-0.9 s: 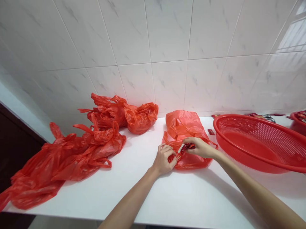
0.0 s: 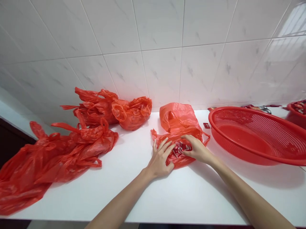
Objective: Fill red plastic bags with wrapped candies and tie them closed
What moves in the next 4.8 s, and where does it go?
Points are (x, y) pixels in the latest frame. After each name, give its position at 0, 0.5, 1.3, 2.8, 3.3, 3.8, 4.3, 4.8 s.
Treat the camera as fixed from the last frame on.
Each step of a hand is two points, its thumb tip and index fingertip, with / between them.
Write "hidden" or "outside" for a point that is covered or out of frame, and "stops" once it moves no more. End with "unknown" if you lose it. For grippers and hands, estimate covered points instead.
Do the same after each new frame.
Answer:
small flat red candy: (207, 125) (207, 125) (207, 125) hidden (201, 125) (200, 125) stops
left hand: (170, 162)/(176, 146) (173, 154)/(176, 152) (172, 149)/(171, 150) (166, 156)/(173, 147) (165, 156)/(174, 148) (166, 155)/(174, 148) stops
right hand: (183, 151)/(180, 141) (181, 151)/(175, 142) (177, 148)/(179, 149) (195, 129)/(194, 125) (195, 128)/(195, 129) (198, 127)/(195, 129) (199, 130)/(196, 125) (199, 129)/(193, 127)

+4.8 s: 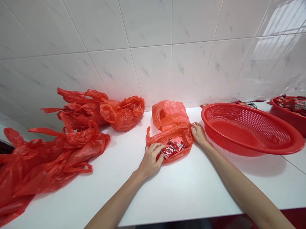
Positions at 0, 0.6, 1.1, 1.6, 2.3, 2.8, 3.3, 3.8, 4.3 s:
small flat red candy: (191, 124) (191, 123) (185, 123) (164, 144) stops
left hand: (161, 154)/(167, 147) (161, 153)/(167, 147) (160, 151)/(165, 146) (164, 145)/(165, 150) (164, 146)/(166, 150) (166, 149)/(167, 151) (166, 149)/(164, 155) (166, 148)/(164, 156) (164, 147)/(163, 154)
right hand: (192, 127)/(186, 124) (188, 127)/(185, 128) (188, 123)/(186, 123) (166, 145)/(166, 141) (166, 146)/(168, 148) (166, 145)/(169, 148) (164, 149)/(169, 152) (165, 146)/(167, 149) (165, 149)/(165, 151)

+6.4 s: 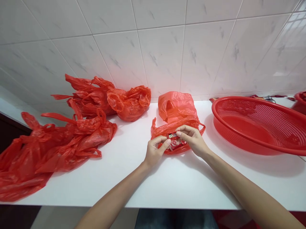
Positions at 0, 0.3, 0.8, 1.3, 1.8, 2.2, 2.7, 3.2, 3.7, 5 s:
small flat red candy: (173, 135) (172, 135) (193, 115) (194, 115) (197, 113) (197, 113) (193, 113) (193, 115) (200, 114) (202, 113)
left hand: (171, 139)/(171, 145) (170, 139)/(170, 145) (165, 137)/(166, 135) (158, 134)/(161, 133) (162, 139)/(165, 138) (159, 138)/(163, 136) (160, 138)/(163, 136) (159, 137)/(162, 135) (158, 136)/(161, 135) (151, 134)/(153, 122)
right hand: (177, 133)/(177, 133) (175, 134)/(178, 142) (192, 118)/(193, 122) (194, 108)/(195, 110) (189, 127)/(189, 126) (189, 119)/(187, 120) (188, 116)/(186, 112) (192, 116)/(190, 111) (200, 116)/(198, 110) (194, 128)/(195, 113)

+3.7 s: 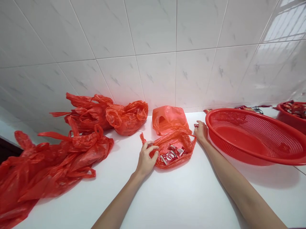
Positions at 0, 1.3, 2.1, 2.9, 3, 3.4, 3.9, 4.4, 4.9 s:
red plastic bag: (174, 149) (171, 145) (172, 148) (170, 143) stops
left hand: (156, 150)/(159, 149) (149, 149)/(150, 136) (150, 157)/(158, 142) (163, 158)/(167, 149) (163, 158)/(167, 149) (167, 154)/(171, 147) (169, 150)/(169, 151) (170, 154)/(171, 155) (170, 153)/(168, 144)
right hand: (196, 128)/(194, 122) (190, 141)/(190, 127) (181, 148)/(183, 152) (175, 147)/(171, 147) (175, 145)/(171, 145) (177, 144)/(175, 142) (170, 154)/(168, 150) (169, 156)/(168, 156) (171, 151)/(168, 149)

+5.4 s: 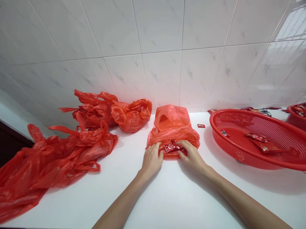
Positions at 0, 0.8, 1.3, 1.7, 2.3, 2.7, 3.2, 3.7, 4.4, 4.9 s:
red plastic bag: (173, 141) (173, 141) (173, 141) (173, 141) (173, 141) (173, 145) (175, 147) (175, 147) (176, 146) (173, 145)
red and white candy packets: (172, 148) (176, 149) (177, 154) (176, 153) (177, 153) (175, 149) (176, 146) (174, 149) stops
red candy with gold lettering: (162, 148) (171, 148) (172, 147) (172, 148) (164, 154) hidden hidden hidden hidden hidden
left hand: (160, 150)/(163, 144) (170, 151)/(172, 144) (173, 152)/(170, 145) (173, 155)/(170, 146) (166, 154)/(169, 154) (174, 164)/(174, 171) (172, 161)/(167, 172) (167, 155)/(161, 166) (161, 152)/(165, 145) (164, 153)/(168, 147)
right hand: (180, 151)/(174, 145) (174, 150)/(173, 144) (179, 143)/(180, 152) (177, 146)/(179, 154) (180, 159)/(178, 155) (178, 153)/(173, 143) (183, 145)/(180, 140) (187, 150)/(186, 151) (191, 146)/(189, 143) (185, 148)/(180, 144)

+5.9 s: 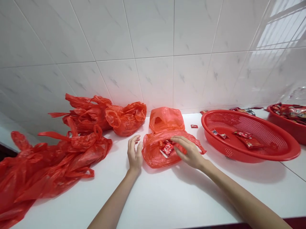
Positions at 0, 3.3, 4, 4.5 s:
right hand: (176, 147)/(168, 141) (212, 134)/(219, 136) (208, 124)/(217, 134) unknown

